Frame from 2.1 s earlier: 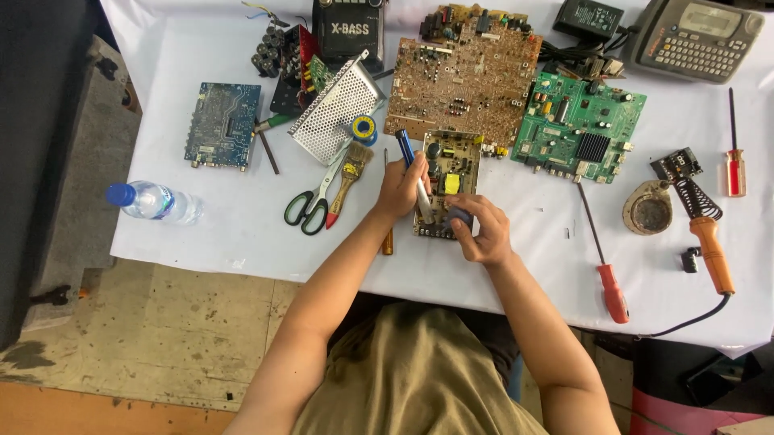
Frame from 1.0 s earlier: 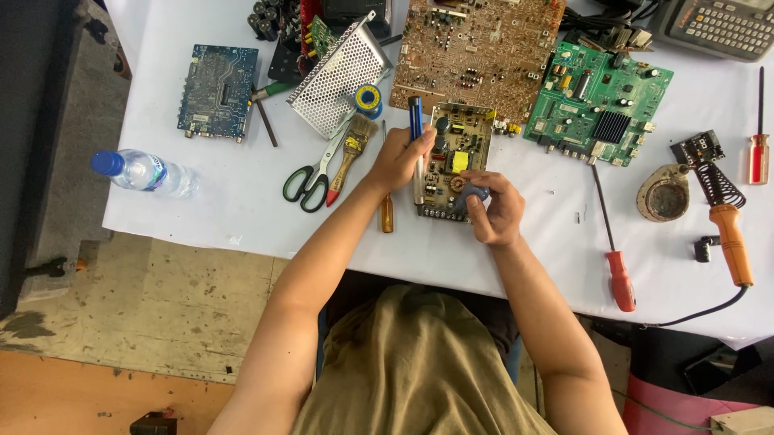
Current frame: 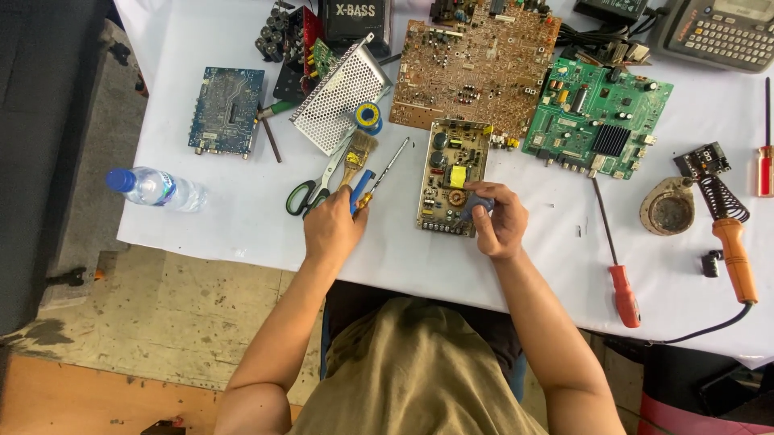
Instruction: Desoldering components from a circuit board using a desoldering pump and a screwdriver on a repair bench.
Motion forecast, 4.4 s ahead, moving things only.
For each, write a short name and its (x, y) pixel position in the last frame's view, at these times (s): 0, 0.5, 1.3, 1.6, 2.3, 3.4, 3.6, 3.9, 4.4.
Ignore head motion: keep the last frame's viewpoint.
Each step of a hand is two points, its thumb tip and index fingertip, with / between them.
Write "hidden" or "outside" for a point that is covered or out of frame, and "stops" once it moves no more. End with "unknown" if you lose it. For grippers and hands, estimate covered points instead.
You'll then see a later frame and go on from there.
blue and silver desoldering pump: (352, 201) (404, 208) (412, 206) (408, 204) (411, 196) (409, 195) (409, 192) (403, 190) (403, 187)
blue-handled screwdriver: (478, 204) (464, 214) (463, 214) (461, 216) (448, 218) (446, 217) (447, 218) (454, 207) (447, 212)
left hand: (363, 211)/(352, 208) (411, 198)/(420, 213) (409, 210)/(423, 207) (402, 206)/(416, 202) (420, 207)/(430, 199) (420, 204)/(428, 193) (420, 200)/(429, 191) (407, 193)/(423, 187) (414, 192)/(421, 185)
right hand: (479, 206)/(480, 193) (460, 216)/(464, 202) (462, 217)/(464, 201) (455, 219)/(458, 203) (439, 230)/(441, 213) (455, 217)/(441, 210) (436, 228)/(440, 207) (455, 210)/(455, 194) (444, 215)/(442, 201)

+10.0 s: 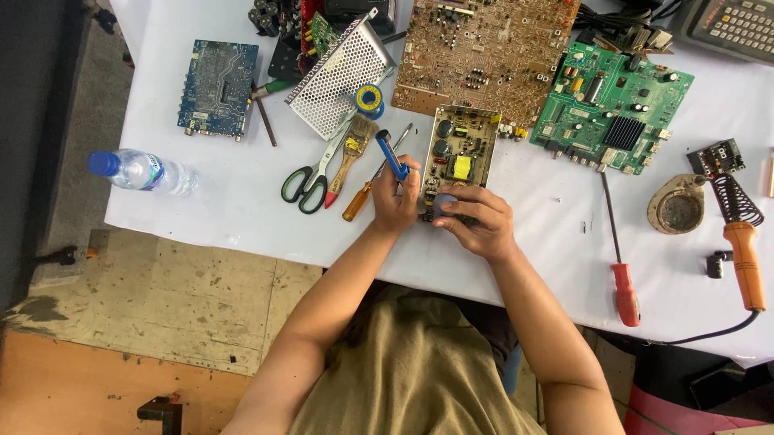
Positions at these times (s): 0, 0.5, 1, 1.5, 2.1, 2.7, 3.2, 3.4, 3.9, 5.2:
blue and silver desoldering pump: (402, 172) (401, 171) (401, 172) (402, 171) (402, 171) (389, 169) stops
left hand: (415, 173)/(420, 168) (415, 174)/(420, 167) (414, 174)/(418, 168) (414, 174)/(419, 167) (414, 173)/(420, 167) (393, 168)/(404, 162) (389, 163)/(400, 159) stops
right hand: (431, 217)/(439, 207) (432, 221)/(437, 213) (434, 220)/(440, 215) (441, 222)/(438, 219) (432, 227)/(448, 215) (443, 212)/(454, 200) (431, 219)/(441, 206) (431, 220)/(440, 208) (432, 224)/(436, 217) (435, 221)/(437, 216)

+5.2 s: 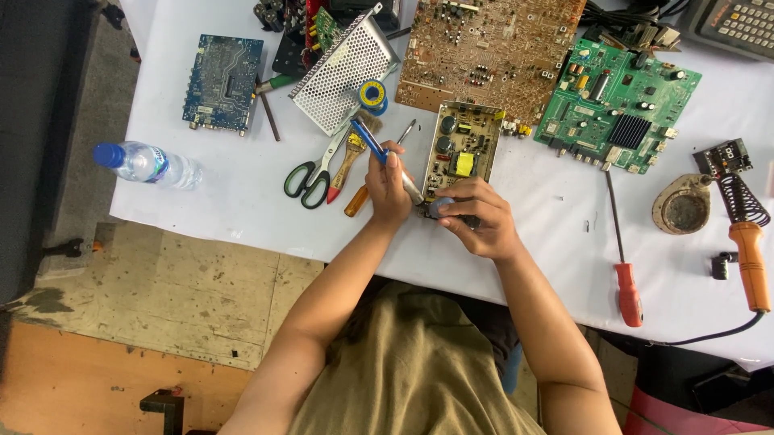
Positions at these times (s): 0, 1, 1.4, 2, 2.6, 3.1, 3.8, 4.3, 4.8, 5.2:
blue and silver desoldering pump: (388, 162) (389, 162) (400, 164) (396, 162) (396, 161) (396, 161) (402, 163) (402, 162) (398, 167) (415, 178)
blue-handled screwdriver: (440, 208) (462, 196) (463, 196) (446, 203) (442, 208) (456, 200) (451, 203) (447, 209) (461, 198) (461, 197)
left hand: (391, 158)/(403, 153) (390, 158)/(403, 153) (406, 165)/(417, 157) (400, 161)/(413, 150) (400, 160)/(415, 149) (400, 161)/(412, 150) (403, 166)/(418, 153) (403, 165)/(418, 152) (396, 170)/(415, 156) (422, 185)/(436, 170)
right hand: (437, 217)/(439, 212) (460, 204)/(476, 194) (459, 204)/(472, 193) (436, 216)/(449, 204) (438, 223)/(448, 212) (451, 208)/(458, 196) (445, 211)/(451, 200) (440, 221)/(447, 210) (460, 204)/(471, 202) (458, 206)/(467, 203)

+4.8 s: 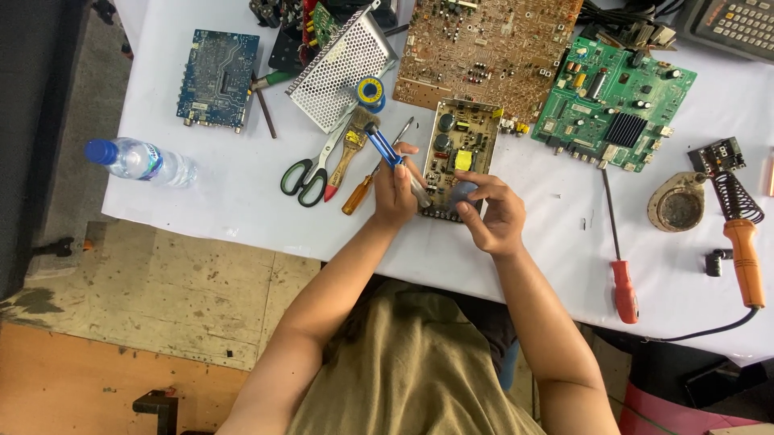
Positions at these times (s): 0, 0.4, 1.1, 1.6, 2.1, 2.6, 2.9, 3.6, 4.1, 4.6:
blue and silver desoldering pump: (398, 163) (415, 175) (403, 161) (402, 161) (403, 161) (409, 179) (418, 181) (408, 169) stops
blue-handled screwdriver: (462, 195) (462, 194) (453, 200) (450, 206) (452, 207) (476, 193) (475, 192) (459, 200) (457, 200) (455, 213)
left hand: (396, 166)/(415, 153) (422, 182)/(435, 167) (400, 167)/(416, 154) (400, 165)/(416, 153) (400, 165)/(416, 152) (416, 184)/(428, 167) (426, 188)/(437, 172) (413, 174)/(425, 159) stops
right hand: (461, 201)/(472, 199) (458, 203)/(468, 200) (450, 207)/(459, 206) (442, 219)/(452, 209) (450, 219)/(455, 213) (482, 197)/(489, 192) (479, 194)/(486, 191) (457, 206)/(464, 202) (455, 207)/(460, 204) (449, 226)/(459, 222)

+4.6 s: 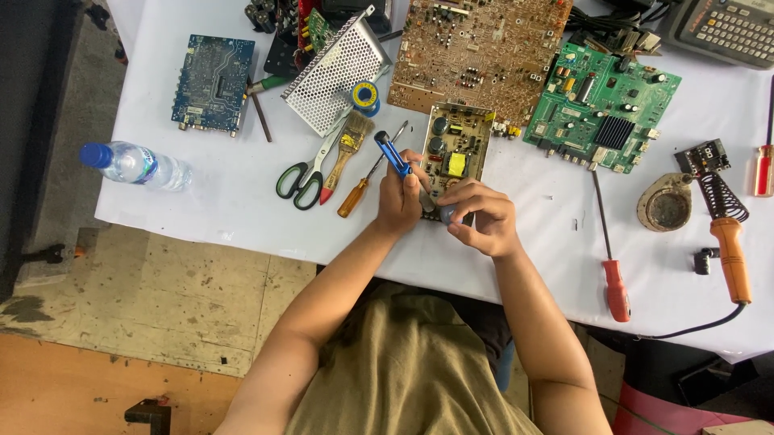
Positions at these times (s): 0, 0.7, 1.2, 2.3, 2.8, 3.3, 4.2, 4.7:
blue and silver desoldering pump: (405, 169) (406, 170) (440, 153) (430, 158) (428, 155) (429, 155) (453, 176) (452, 175)
blue-handled screwdriver: (449, 213) (451, 205) (466, 202) (459, 213) (456, 212) (453, 216) (487, 202) (472, 203)
left hand: (406, 175)/(419, 159) (411, 179)/(424, 162) (446, 165)/(460, 156) (431, 167)/(450, 155) (429, 162)/(448, 150) (430, 162)/(447, 149) (460, 187)/(471, 173) (461, 185)/(468, 173)
right hand: (444, 226)/(453, 221) (447, 214)/(452, 204) (467, 204)/(469, 196) (462, 212)/(462, 204) (444, 222)/(458, 210) (444, 230)/(453, 218) (488, 201)/(491, 193) (466, 205)/(471, 197)

